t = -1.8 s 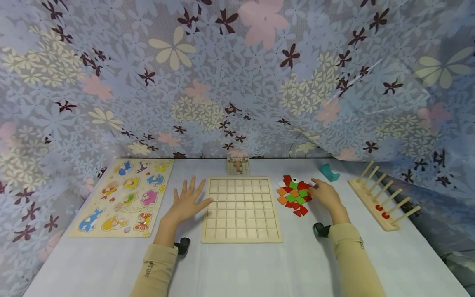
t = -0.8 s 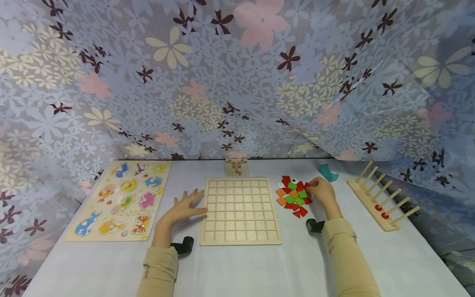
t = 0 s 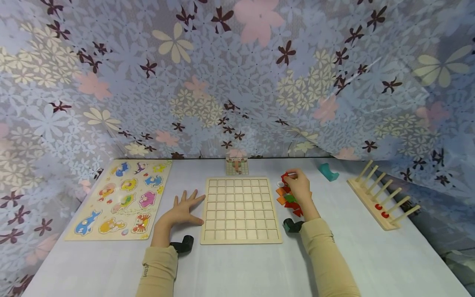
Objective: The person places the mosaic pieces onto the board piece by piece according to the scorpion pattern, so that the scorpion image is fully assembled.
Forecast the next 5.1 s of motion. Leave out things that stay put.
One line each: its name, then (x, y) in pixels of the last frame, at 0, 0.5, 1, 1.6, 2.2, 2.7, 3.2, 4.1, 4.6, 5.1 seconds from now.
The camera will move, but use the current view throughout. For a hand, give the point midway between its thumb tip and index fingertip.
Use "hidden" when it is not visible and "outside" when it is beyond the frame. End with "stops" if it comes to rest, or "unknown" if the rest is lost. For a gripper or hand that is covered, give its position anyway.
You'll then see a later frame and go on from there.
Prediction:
red quarter-circle mosaic piece: (285, 176) (273, 181) (266, 187) stops
right hand: (291, 174) (279, 179) (272, 183) (270, 184) (269, 185) (270, 185) (276, 183) (291, 192) (292, 197) (292, 197)

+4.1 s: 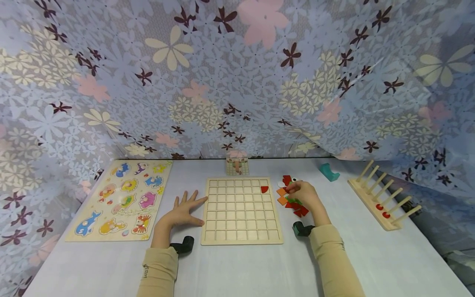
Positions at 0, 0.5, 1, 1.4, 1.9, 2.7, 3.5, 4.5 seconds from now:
green square mosaic piece: (289, 198) (289, 197) (291, 198) (291, 198) (284, 185) (270, 182) (256, 187) (256, 189)
right hand: (292, 192) (293, 197) (293, 197) (293, 197) (287, 184) (275, 181) (264, 184) (263, 188)

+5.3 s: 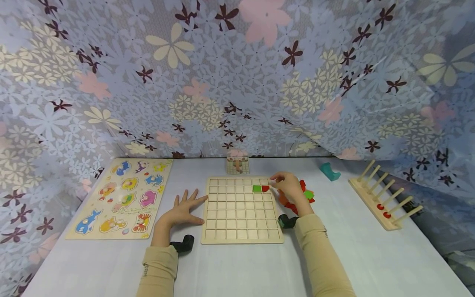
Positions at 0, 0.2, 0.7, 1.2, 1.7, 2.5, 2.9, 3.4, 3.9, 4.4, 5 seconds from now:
red quarter-circle mosaic piece: (302, 189) (302, 189) (302, 189) (302, 189) (301, 188) (301, 187) (299, 182) (292, 178) (283, 176) (277, 177) (265, 177)
right hand: (276, 181) (283, 180) (299, 181) (306, 187) (306, 188) (304, 186) (303, 180) (297, 174) (288, 175) (283, 174) (272, 174)

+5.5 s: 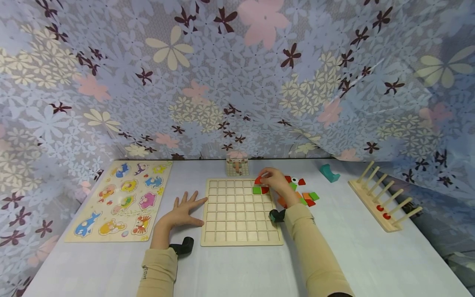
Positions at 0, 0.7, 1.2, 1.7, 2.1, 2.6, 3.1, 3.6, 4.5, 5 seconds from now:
right hand: (263, 177) (263, 180) (263, 182) (269, 175) (276, 175) (283, 176) (289, 176) (299, 177) (297, 180) (290, 175)

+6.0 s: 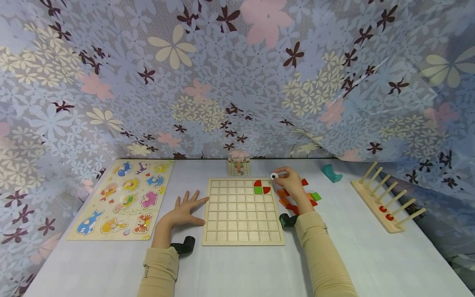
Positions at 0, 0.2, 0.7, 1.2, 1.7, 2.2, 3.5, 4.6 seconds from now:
white round eye mosaic piece: (274, 177) (272, 176) (263, 176) (252, 180) (250, 182) stops
right hand: (280, 175) (278, 175) (269, 173) (258, 177) (256, 179) (256, 181) (265, 178) (296, 175)

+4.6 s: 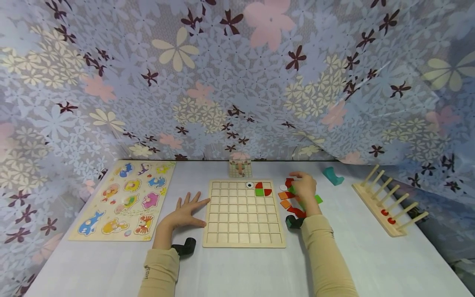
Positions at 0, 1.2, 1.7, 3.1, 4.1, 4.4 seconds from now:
red quarter-circle mosaic piece: (306, 185) (306, 185) (302, 181) (283, 180) (265, 179) (257, 183)
right hand: (297, 178) (307, 185) (297, 177) (284, 176) (269, 177) (262, 182)

